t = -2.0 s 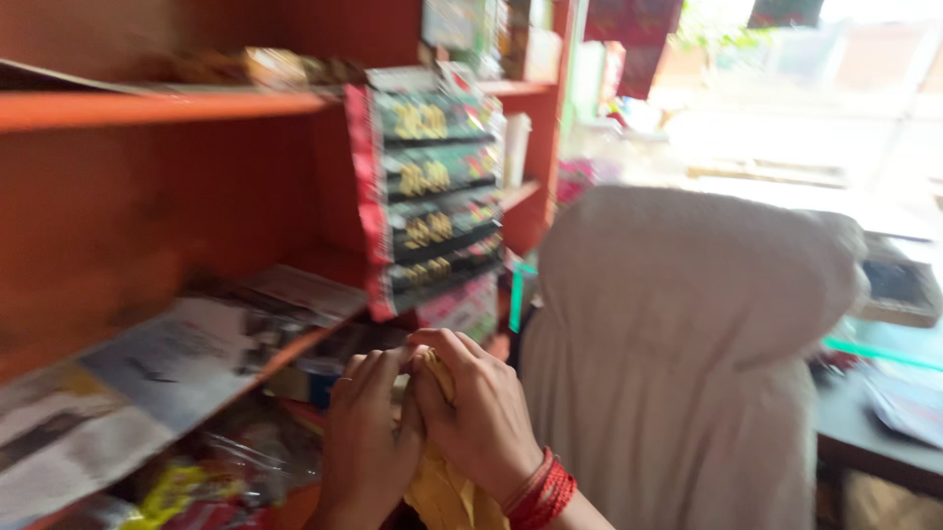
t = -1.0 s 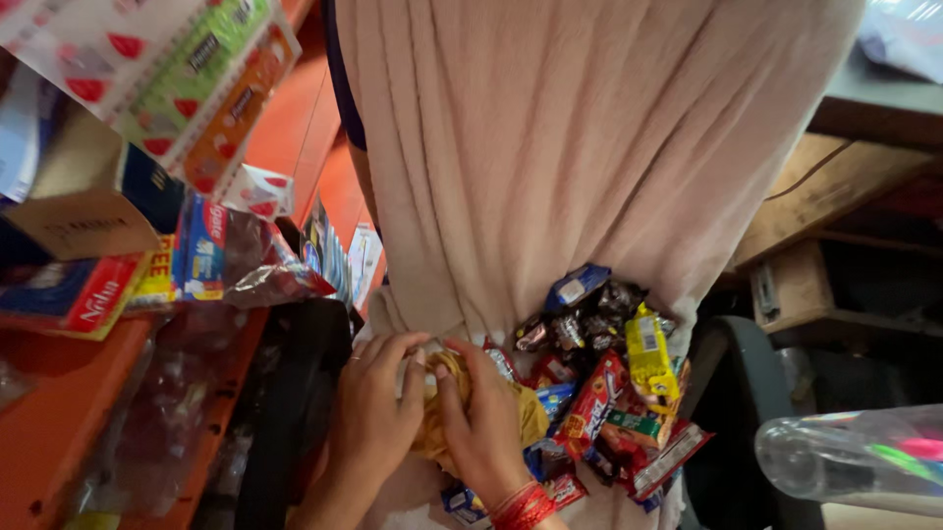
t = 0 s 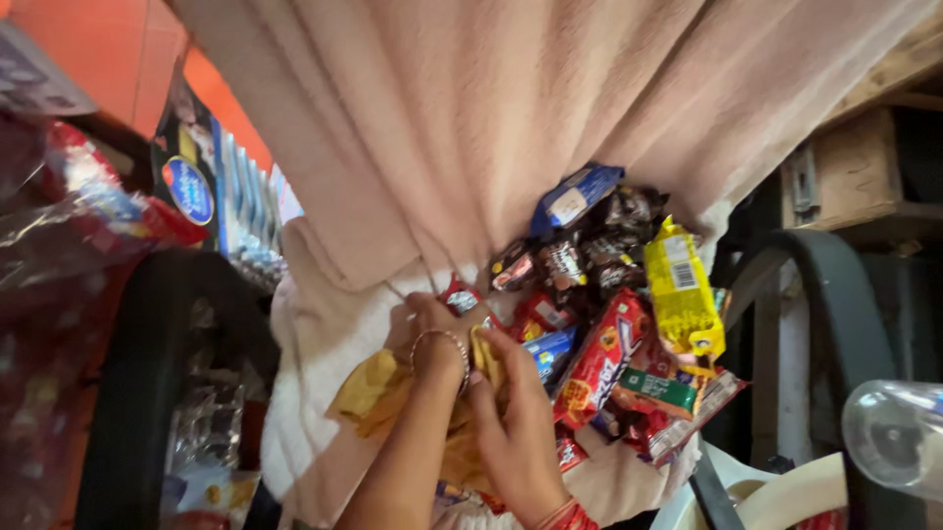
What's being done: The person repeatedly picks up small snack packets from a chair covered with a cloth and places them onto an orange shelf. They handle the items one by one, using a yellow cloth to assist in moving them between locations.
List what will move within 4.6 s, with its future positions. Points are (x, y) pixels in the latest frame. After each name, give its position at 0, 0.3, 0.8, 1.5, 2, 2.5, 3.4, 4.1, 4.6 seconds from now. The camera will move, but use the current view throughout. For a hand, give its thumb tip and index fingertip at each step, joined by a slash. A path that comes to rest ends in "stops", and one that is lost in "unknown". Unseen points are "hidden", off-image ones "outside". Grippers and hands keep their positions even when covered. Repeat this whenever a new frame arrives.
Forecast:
yellow cloth: (427, 412) (457, 441) (379, 517) outside hidden hidden hidden hidden hidden
long red biscuit packet: (463, 300) (423, 317) (191, 425) outside hidden hidden hidden hidden hidden
left hand: (487, 307)/(433, 307) (432, 305)/(379, 300) (164, 347)/(170, 324) (138, 434)/(218, 400) unknown
right hand: (477, 379)/(485, 335) (485, 370)/(484, 331) (398, 418)/(377, 354) unknown

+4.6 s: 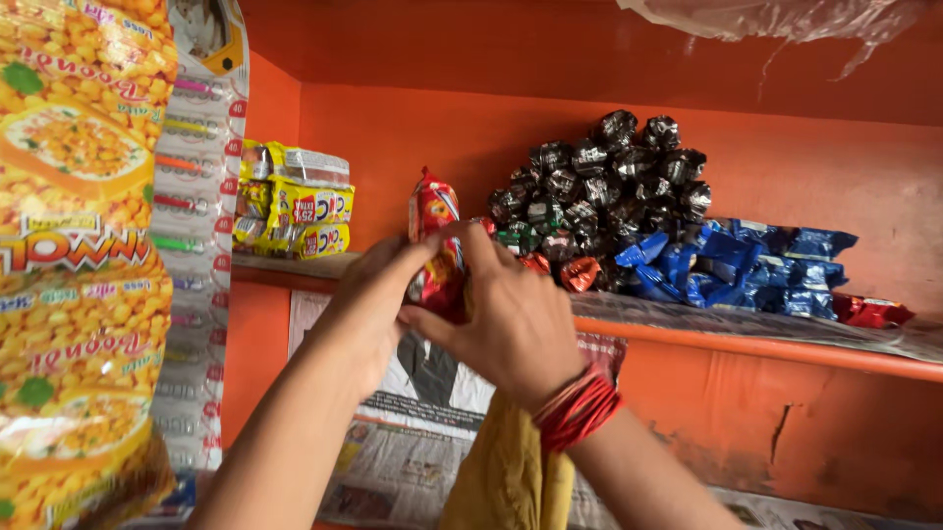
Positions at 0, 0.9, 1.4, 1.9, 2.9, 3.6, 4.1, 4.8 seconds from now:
yellow cloth: (510, 471) (517, 350) (503, 346) (500, 341) (509, 353) (519, 381) (552, 423) outside
left hand: (430, 236)/(441, 242) (440, 243)/(430, 251) (432, 235)/(424, 252) (431, 247)/(420, 242) (430, 226)/(423, 243) (444, 225)/(430, 228) (511, 269)/(507, 253) outside
right hand: (409, 316)/(467, 251) (445, 254)/(464, 244) (442, 257)/(464, 251) (441, 257)/(463, 251) (452, 262)/(474, 262) (471, 270)/(492, 254) (514, 289)/(526, 266) outside

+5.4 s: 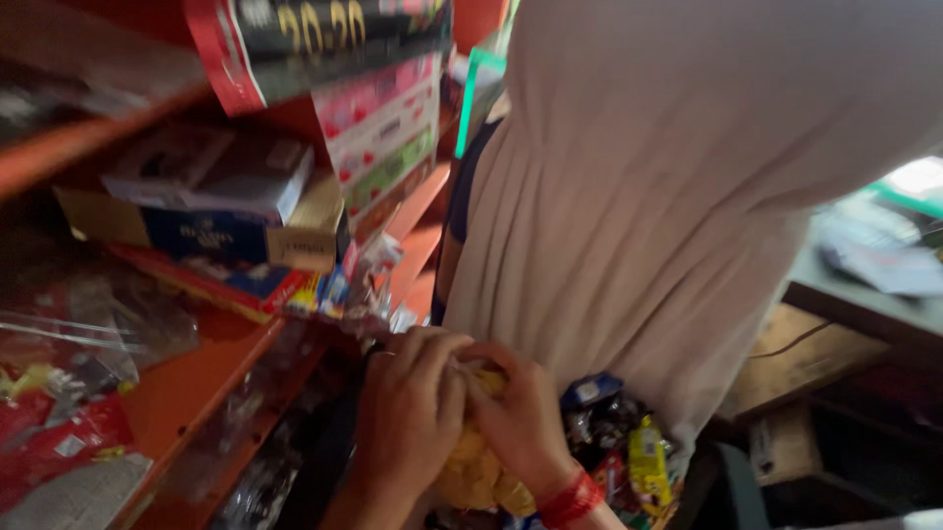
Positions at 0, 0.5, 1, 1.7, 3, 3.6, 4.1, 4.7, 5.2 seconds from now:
yellow cloth: (474, 464) (513, 428) (523, 411) (518, 408) (508, 425) (504, 404) (490, 421) (485, 457) (379, 502)
small dark brown snack packet: hidden hidden hidden hidden hidden (428, 393) (407, 400) (388, 420) (282, 397)
left hand: (453, 369)/(463, 340) (471, 438)/(472, 426) (481, 439)/(483, 421) (495, 414)/(497, 398) (471, 444)/(449, 443) (419, 377)/(422, 378) (392, 373)/(400, 371) (358, 390)/(378, 388) (219, 358)/(284, 357)
right hand: (459, 370)/(458, 354) (494, 417)/(497, 386) (494, 405)/(497, 384) (500, 409)/(501, 386) (504, 410)/(502, 392) (465, 384)/(460, 362) (438, 399)/(437, 382) (439, 428)/(432, 408) (272, 482)/(304, 383)

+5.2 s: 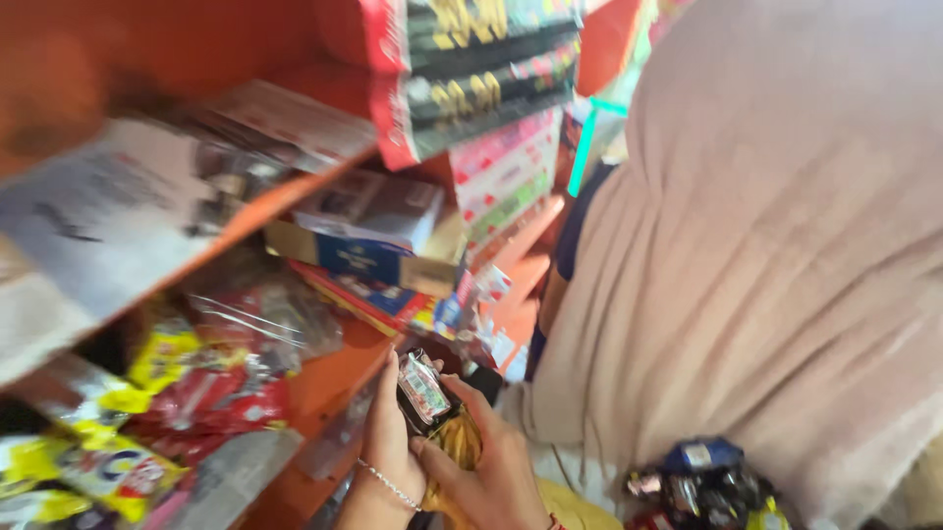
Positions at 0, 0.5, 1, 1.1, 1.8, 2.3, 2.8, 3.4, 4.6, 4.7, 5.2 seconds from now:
yellow cloth: (494, 478) outside hidden hidden hidden hidden hidden hidden hidden hidden hidden
small dark brown snack packet: (424, 390) outside hidden hidden hidden hidden hidden hidden hidden hidden hidden
left hand: (386, 356)/(426, 360) outside/(102, 319) unknown
right hand: (422, 448)/(444, 381) outside unknown

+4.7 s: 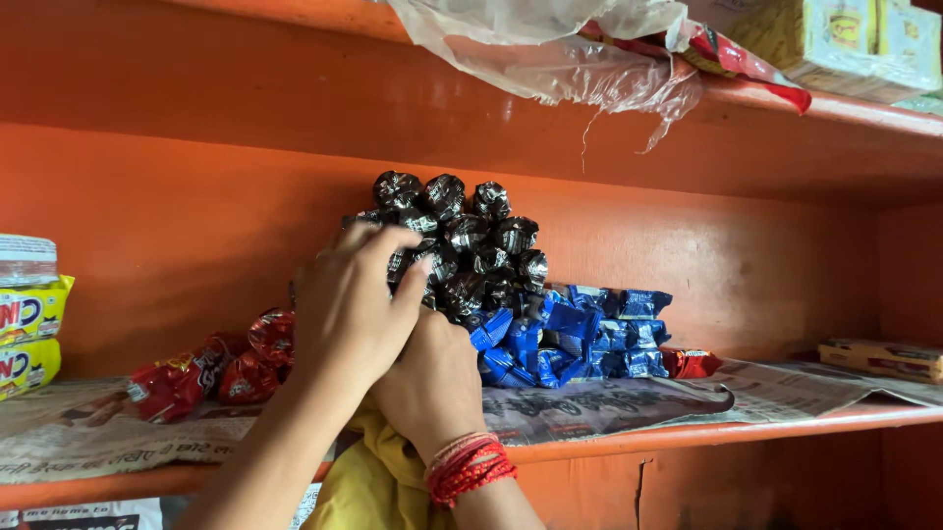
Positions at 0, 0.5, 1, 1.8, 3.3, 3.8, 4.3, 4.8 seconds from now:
yellow cloth: (380, 478) (380, 498) outside outside outside outside outside outside
left hand: (423, 262)/(409, 241) (387, 314)/(381, 315) (488, 352)/(484, 332) outside outside outside outside outside
right hand: (369, 338)/(392, 334) (386, 340)/(393, 327) (470, 368)/(487, 337) outside outside outside outside outside

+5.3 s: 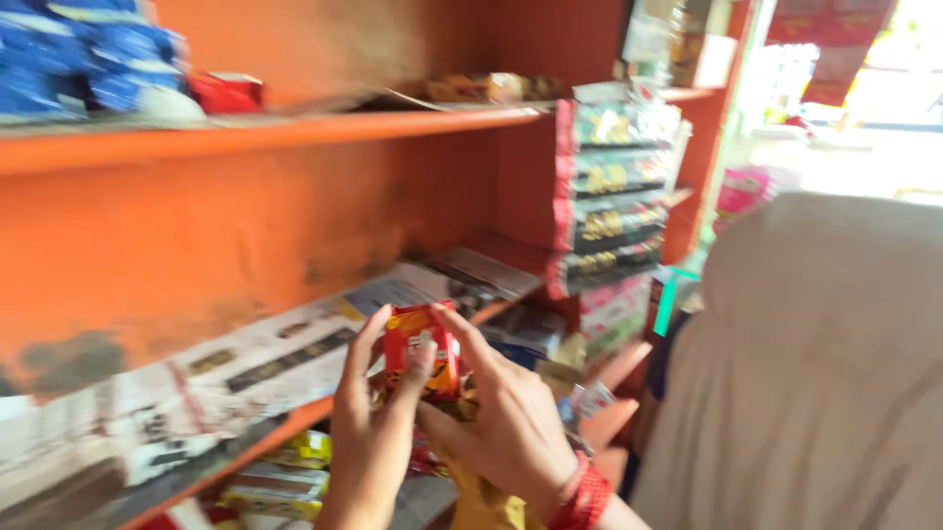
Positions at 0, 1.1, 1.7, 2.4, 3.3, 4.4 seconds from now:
yellow cloth: (483, 486) (372, 235) (373, 231) (363, 213) (355, 209) (357, 228)
small red snack packet: (423, 350) (249, 14) (247, 68) (250, 73) (248, 75) (235, 66)
left hand: (423, 348)/(393, 310) (160, 15)/outside (192, 67)/outside (204, 86)/outside (208, 91)/(132, 15) (197, 91)/(121, 26)
right hand: (420, 413)/(446, 302) (211, 29)/outside (263, 62)/(280, 68) (272, 76)/(283, 76) (273, 77)/(278, 73) (246, 91)/(270, 107)

